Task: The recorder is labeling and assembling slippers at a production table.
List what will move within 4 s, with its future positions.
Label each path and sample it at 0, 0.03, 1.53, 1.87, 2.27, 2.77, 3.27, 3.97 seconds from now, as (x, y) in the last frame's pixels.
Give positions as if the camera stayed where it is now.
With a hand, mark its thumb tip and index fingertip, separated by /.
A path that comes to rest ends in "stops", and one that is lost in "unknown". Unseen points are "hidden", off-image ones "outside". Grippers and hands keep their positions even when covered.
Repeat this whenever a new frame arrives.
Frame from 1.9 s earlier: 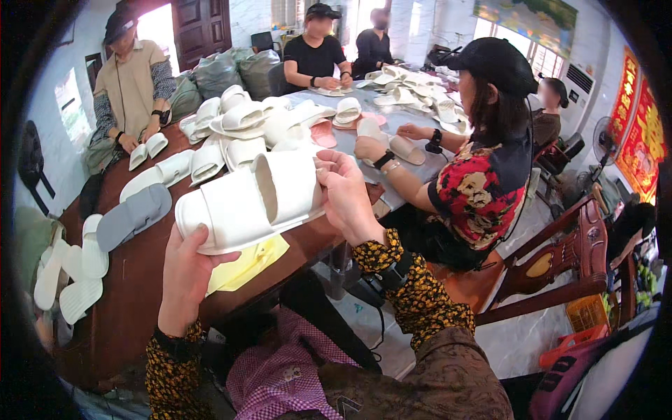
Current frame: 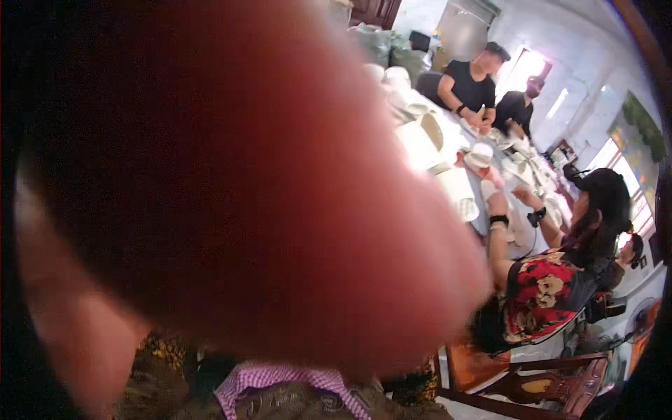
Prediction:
grey slipper: (283, 111) (283, 111) (283, 111) (283, 111) (283, 111) (283, 111) (283, 111) (236, 119)
small round size sticker: hidden hidden hidden (401, 315) (398, 316) (402, 311) (415, 295) (419, 287)
right hand: (417, 287)/(425, 274) (416, 288)/(423, 277) (404, 311)/(412, 300) (404, 314)/(412, 302) (403, 316)/(411, 304) (408, 310)/(416, 297) (423, 292)/(431, 278) (425, 285)/(433, 271)

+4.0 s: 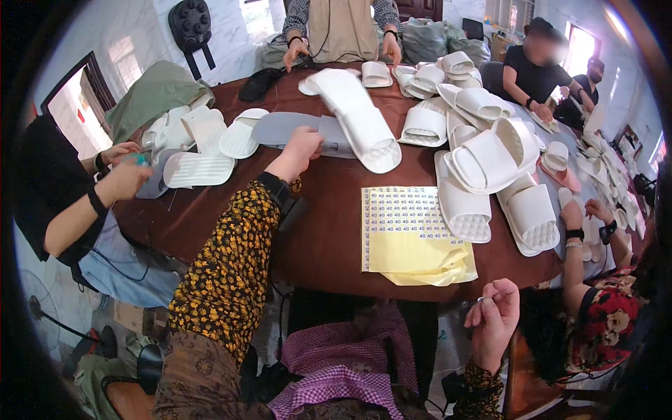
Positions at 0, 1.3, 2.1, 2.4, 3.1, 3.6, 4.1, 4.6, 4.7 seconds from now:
grey slipper: (289, 128) (234, 190) (253, 209) (210, 195) (276, 160) (276, 160) (280, 157) (283, 202) (283, 202)
grey slipper: (334, 147) (302, 179) (311, 194) (304, 192) (304, 192) (304, 192) (304, 192) (311, 188) (313, 190)
small round size sticker: (480, 300) (443, 315) (439, 323) (445, 324) (441, 327) stops
left hand: (326, 138)/(328, 136) (238, 213)/(241, 198) (237, 242)/(238, 234) (187, 222)/(183, 210) (271, 150)/(265, 132) (249, 157)/(248, 156) (267, 183)/(261, 181) (296, 178)/(291, 165) (299, 177)/(296, 168)
right hand: (487, 298)/(496, 283) (449, 312)/(458, 295) (445, 319)/(452, 305) (451, 321)/(458, 307) (447, 325)/(454, 312) (447, 324)/(455, 311) (444, 325)/(450, 312) stops

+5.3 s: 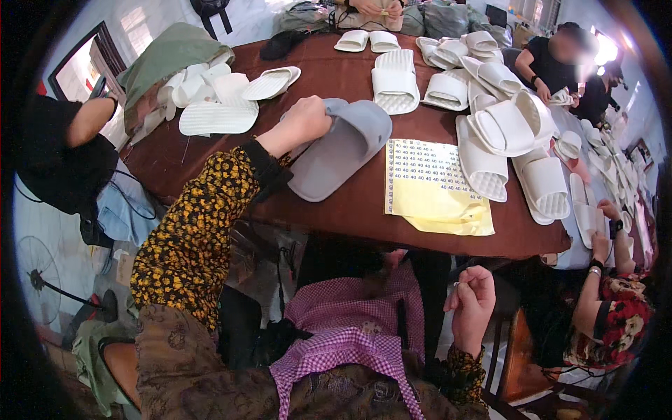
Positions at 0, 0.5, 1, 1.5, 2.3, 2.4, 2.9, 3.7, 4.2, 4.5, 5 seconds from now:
grey slipper: (341, 149) (362, 166) (362, 166) (359, 160) (357, 155) (356, 155) (358, 154) (360, 157) (361, 159) stops
small round size sticker: (456, 285) (460, 276) (403, 196) (359, 184) (356, 185) (355, 184) (353, 184) (353, 184) (354, 184) (353, 180) (350, 173)
left hand: (326, 118)/(322, 119) (315, 166)/(318, 154) (334, 205)/(337, 193) (340, 201)/(342, 194) (341, 203)/(350, 188) (341, 203)/(350, 189) (341, 203)/(351, 188) (342, 203)/(350, 188) (342, 202)/(350, 186) (343, 204)/(354, 186) (346, 199)/(350, 179)
right hand: (462, 284)/(468, 272) (465, 275)/(471, 261) (419, 203)/(415, 181) (379, 189)/(374, 166) (372, 176)/(363, 162) (371, 175)/(362, 162) (371, 172)/(361, 161) (376, 189)/(365, 172) (386, 190)/(371, 174) (405, 180)/(387, 162) (437, 151)/(422, 131)

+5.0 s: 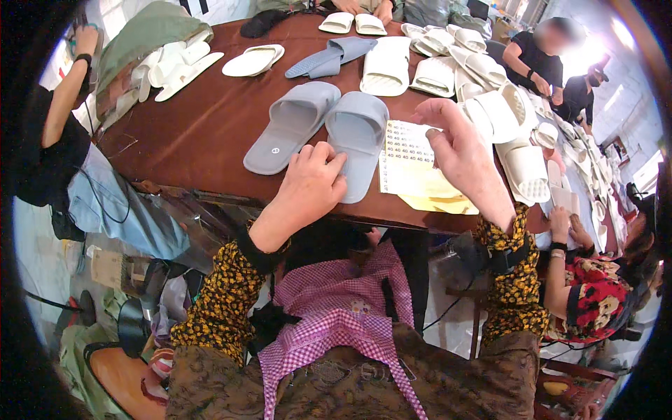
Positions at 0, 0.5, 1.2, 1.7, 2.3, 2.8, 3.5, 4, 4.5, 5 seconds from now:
grey slipper: (355, 141) (352, 143) (352, 143) (350, 130) (350, 132) (352, 131) (357, 142) (355, 137) (374, 129) (409, 201)
small round size sticker: (347, 149) (349, 141) hidden hidden hidden hidden hidden (426, 241) stops
left hand: (338, 177)/(342, 157) (330, 151)/(341, 145) (334, 151)/(345, 143) (332, 163)/(343, 152) (329, 166)/(335, 153) (333, 165)/(343, 149) (336, 167)/(346, 154) (331, 167)/(340, 151) (289, 210)/(298, 193) (310, 411)/(338, 402)
right hand: (436, 132)/(423, 113) (384, 139)/(373, 122) (382, 145)/(377, 130) (364, 149)/(354, 140) (363, 152)/(355, 143) (366, 147)/(359, 137) (369, 106)/(372, 98) (368, 102)/(375, 88) (404, 129)/(410, 115) (435, 223)/(443, 213)

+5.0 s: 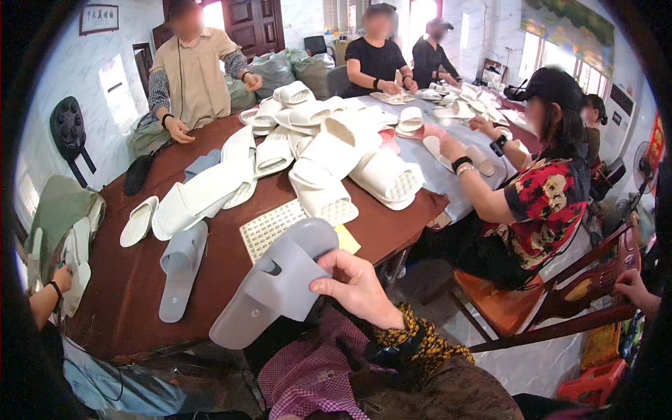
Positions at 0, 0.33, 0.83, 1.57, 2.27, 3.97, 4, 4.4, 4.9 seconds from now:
grey slipper: (183, 268) (183, 268) (183, 268) (183, 268) (178, 272) (209, 277) (209, 276) (212, 278) (231, 263)
grey slipper: (276, 283) (285, 293) (283, 300) (293, 292) (299, 300) (267, 310) (267, 310) (272, 310) (295, 299)
left hand: outside outside outside (219, 383)/(221, 379) (154, 301)/(169, 302) (285, 349)/(249, 319) (287, 349)/(251, 319) (294, 350)/(265, 322) (305, 343)/(281, 319)
right hand: (310, 286)/(314, 273) (327, 294)/(330, 282) (330, 294)/(334, 283) (350, 290)/(353, 278) (365, 287)/(365, 277) (312, 319)/(301, 313) (313, 319)/(300, 313) (312, 318)/(296, 310) (334, 302)/(320, 295)

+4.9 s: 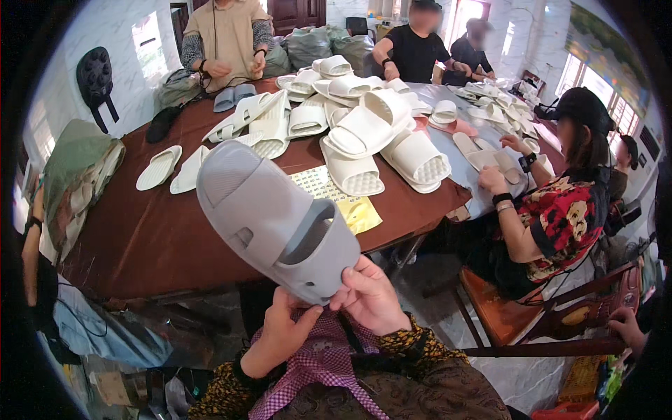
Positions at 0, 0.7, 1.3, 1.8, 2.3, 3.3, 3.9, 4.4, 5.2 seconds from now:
grey slipper: (257, 210) (397, 190) (388, 142) stops
grey slipper: (315, 255) (416, 222) (398, 161) stops
white slipper: (194, 166) (194, 166) (194, 166) (194, 166) (194, 166) (214, 173) (237, 240) (318, 184) (260, 204)
white slipper: (229, 165) (229, 165) (229, 165) (229, 165) (229, 165) (226, 192) (210, 227) (225, 244) (203, 238)
left hand: (312, 307)/(292, 279) (208, 280)/(211, 275) (208, 286)/(210, 281) (199, 278)/(199, 272) (202, 188)/(196, 179) (194, 204)/(187, 195) (213, 263)/(205, 249) (201, 259)/(199, 243) (254, 293)/(254, 258)
right hand: (351, 267)/(338, 259) (448, 234)/(442, 228) (420, 160)/(415, 156) (423, 154)/(415, 152) (393, 152)/(382, 146) (347, 183)/(336, 179) (313, 228)/(285, 223) (388, 147)/(378, 141) (277, 121)/(278, 133)

